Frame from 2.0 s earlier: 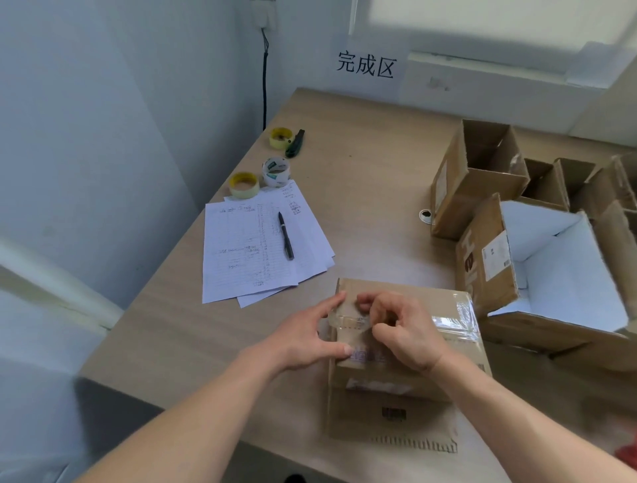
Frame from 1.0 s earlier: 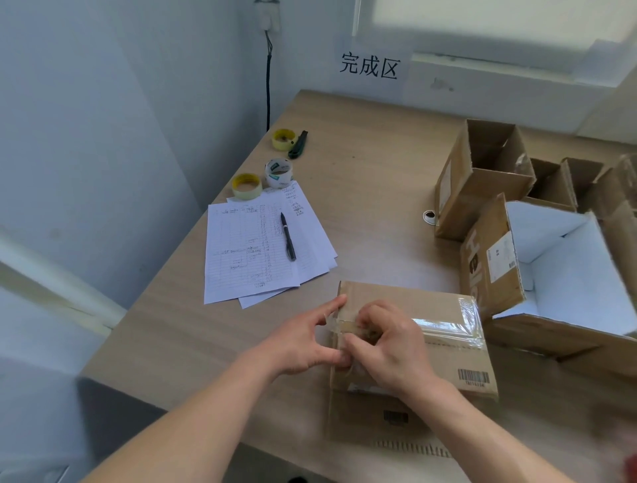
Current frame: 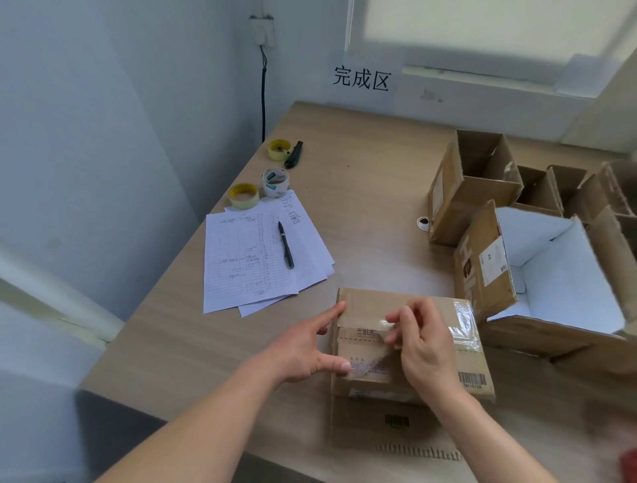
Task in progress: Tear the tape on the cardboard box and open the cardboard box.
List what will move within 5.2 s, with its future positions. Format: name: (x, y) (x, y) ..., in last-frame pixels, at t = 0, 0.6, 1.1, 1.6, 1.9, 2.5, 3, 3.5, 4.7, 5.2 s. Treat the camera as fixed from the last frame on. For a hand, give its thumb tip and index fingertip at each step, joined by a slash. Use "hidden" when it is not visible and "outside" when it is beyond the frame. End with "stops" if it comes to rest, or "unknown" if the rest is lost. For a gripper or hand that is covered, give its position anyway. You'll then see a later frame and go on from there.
brown cardboard box with purple print: (406, 361) (408, 364) (410, 364) (414, 369) (405, 374) (380, 392) stops
strip of clear packing tape: (428, 327) (416, 337) (430, 328) (439, 337) (427, 345) (411, 335) (439, 346) (430, 339) (439, 340) (456, 349)
left hand: (356, 370)/(348, 298) (355, 366)/(348, 298) (355, 369)/(347, 298) (360, 374)/(351, 300) (356, 387)/(342, 302) (345, 418)/(346, 312) stops
right hand: (403, 308)/(396, 306) (385, 392)/(388, 396) (373, 336)/(395, 320) (451, 334)/(454, 333) (444, 336)/(440, 322) (384, 344)/(398, 314) (452, 325)/(454, 327) (425, 345)/(435, 349) (410, 343)/(441, 329) (480, 346)/(457, 359)

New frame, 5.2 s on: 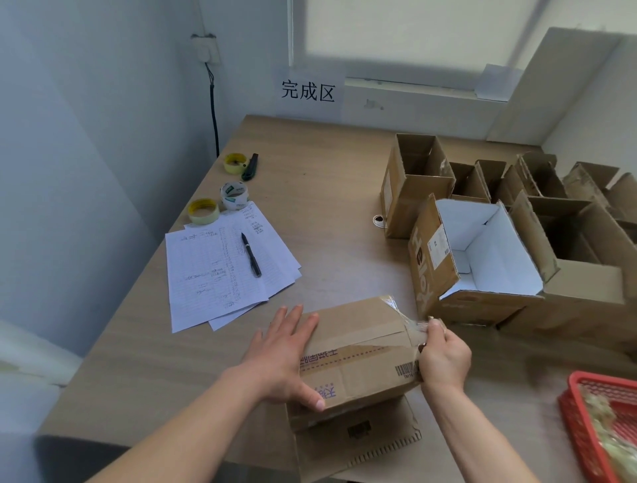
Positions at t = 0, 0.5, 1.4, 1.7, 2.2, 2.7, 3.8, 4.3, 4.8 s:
brown cardboard box with purple print: (353, 376) (352, 374) (350, 378) (351, 378) (347, 375) (329, 350) (324, 345) stops
strip of clear packing tape: (415, 329) (419, 336) (417, 341) (415, 339) (413, 330) (404, 319) (407, 332) stops
left hand: (323, 405)/(314, 309) (321, 401)/(315, 306) (321, 402)/(315, 308) (321, 404)/(315, 308) (320, 400)/(313, 307) (311, 371)/(325, 286) (302, 365)/(327, 298) stops
right hand: (435, 322)/(417, 337) (432, 315)/(414, 331) (403, 343)/(420, 372) (417, 343)/(418, 376) (411, 337)/(416, 358) (389, 315)/(406, 319) (400, 380)/(393, 381) (387, 370)/(381, 374) (398, 371)/(395, 369)

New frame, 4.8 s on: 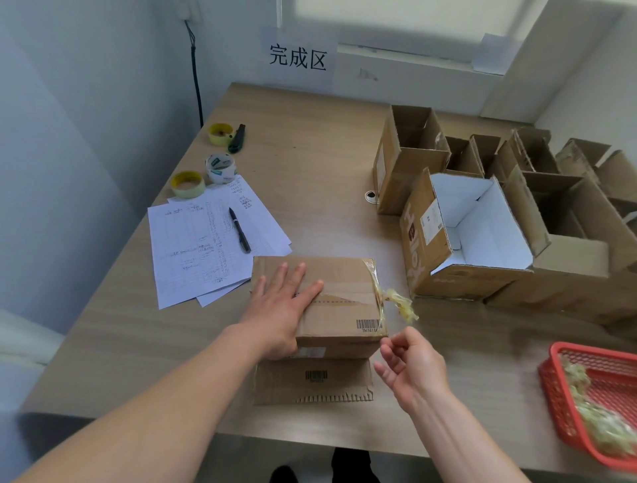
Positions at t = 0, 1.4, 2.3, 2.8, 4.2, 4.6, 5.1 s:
brown cardboard box with purple print: (317, 319) (317, 321) (318, 321) (318, 321) (292, 344) stops
strip of clear packing tape: (400, 305) (398, 303) (399, 301) (395, 299) (363, 281) (369, 297) (364, 294)
left hand: (292, 337)/(318, 274) (288, 335)/(319, 274) (288, 336)/(319, 274) (287, 335)/(318, 274) (334, 372)/(309, 308) stops
right hand: (390, 343)/(386, 341) (374, 315)/(373, 330) (371, 340)/(369, 340) (412, 308)/(411, 316) (376, 247)/(371, 263) (378, 279)/(377, 286) (357, 303)/(367, 302)

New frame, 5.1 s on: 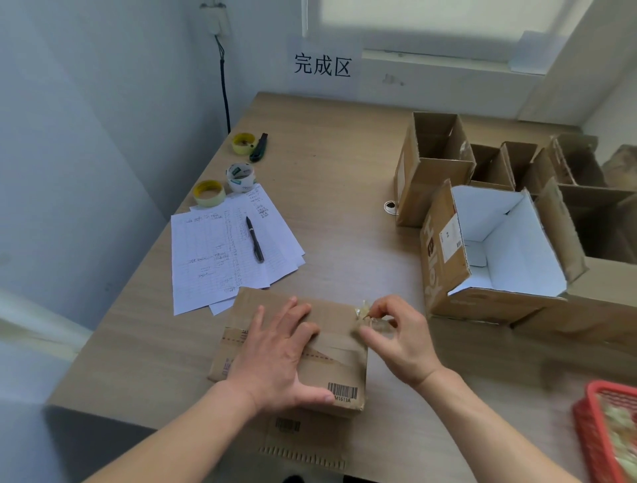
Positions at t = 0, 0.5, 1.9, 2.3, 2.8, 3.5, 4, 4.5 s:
brown cardboard box with purple print: (293, 364) (293, 363) (294, 363) (337, 379) (412, 396) (428, 395) (451, 397) (447, 399)
strip of clear packing tape: (370, 315) (366, 302) (375, 324) (427, 363) (514, 378) (634, 392) (620, 431) outside
red plastic basket: (612, 433) (612, 433) (612, 433) (612, 433) (612, 433) (612, 433) outside outside
left hand: (333, 396)/(315, 326) (333, 398)/(316, 327) (336, 399)/(318, 327) (383, 426)/(362, 346) (471, 451)/(430, 372) (483, 442)/(442, 364) (514, 448)/(461, 363) (511, 446)/(463, 364)
right hand: (362, 325)/(373, 323) (366, 293)/(370, 289) (382, 311)/(373, 326) (421, 343)/(422, 355) (517, 345)/(503, 386) (625, 380)/outside (604, 431)/(615, 442) outside

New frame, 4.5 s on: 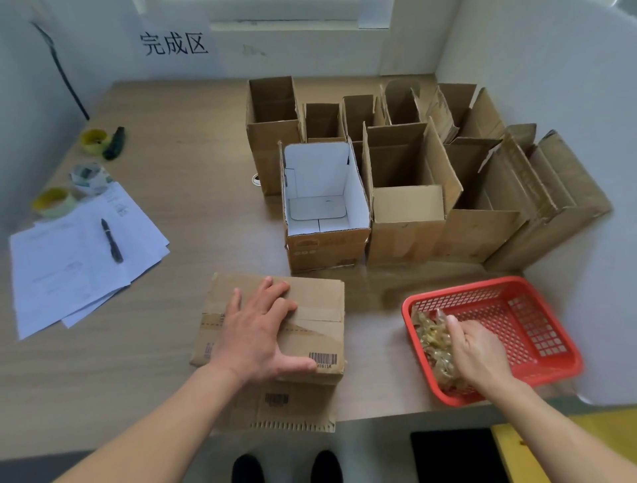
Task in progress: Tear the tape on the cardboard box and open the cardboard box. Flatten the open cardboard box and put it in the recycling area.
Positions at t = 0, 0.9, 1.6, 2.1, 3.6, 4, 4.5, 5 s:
brown cardboard box with purple print: (271, 341) (272, 341) (271, 341) (239, 346) (115, 353) (156, 373) (141, 326) (147, 324)
strip of clear packing tape: (445, 329) (436, 330) (431, 340) hidden hidden hidden hidden hidden
red plastic basket: (492, 337) (436, 335) stops
left hand: (317, 363)/(295, 307) (315, 364)/(294, 307) (287, 314)/(267, 269) (177, 346)/(165, 356) outside/(49, 368) (54, 338)/(102, 346) (64, 309)/(63, 332) (74, 312)/(60, 313)
right hand: (451, 314)/(448, 344) (438, 327)/(440, 317) (341, 307)/(337, 295) (296, 344)/(297, 350) (206, 333)/(223, 304) (224, 288)/(208, 303) (170, 284)/(230, 282) (173, 278)/(222, 255)

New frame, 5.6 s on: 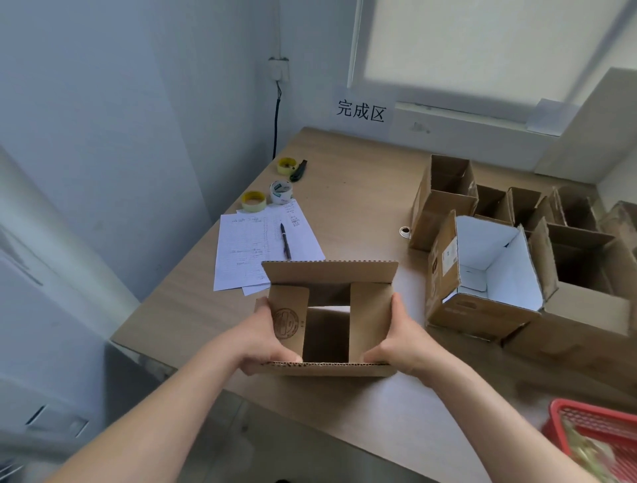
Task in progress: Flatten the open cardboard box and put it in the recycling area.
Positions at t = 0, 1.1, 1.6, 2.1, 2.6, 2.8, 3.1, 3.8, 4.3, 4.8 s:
brown cardboard box with purple print: (328, 324) (329, 326) (340, 375) (331, 380) (332, 382) (331, 381) (330, 379) (333, 383) (334, 381) (327, 357)
left hand: (302, 361)/(280, 312) (325, 337)/(309, 311) (323, 381)/(326, 340) (335, 392)/(323, 360) (332, 400)/(326, 356) (331, 395)/(325, 352) (324, 372)/(302, 342) (305, 377)/(275, 355) (305, 373)/(274, 350) (266, 334)/(266, 316)
right hand: (356, 358)/(381, 296) (380, 315)/(378, 318) (411, 381)/(424, 350) (372, 375)/(399, 346) (357, 376)/(369, 348) (357, 375)/(369, 348) (357, 373)/(368, 347) (313, 353)/(318, 324) (391, 351)/(415, 338) (404, 345)/(406, 337)

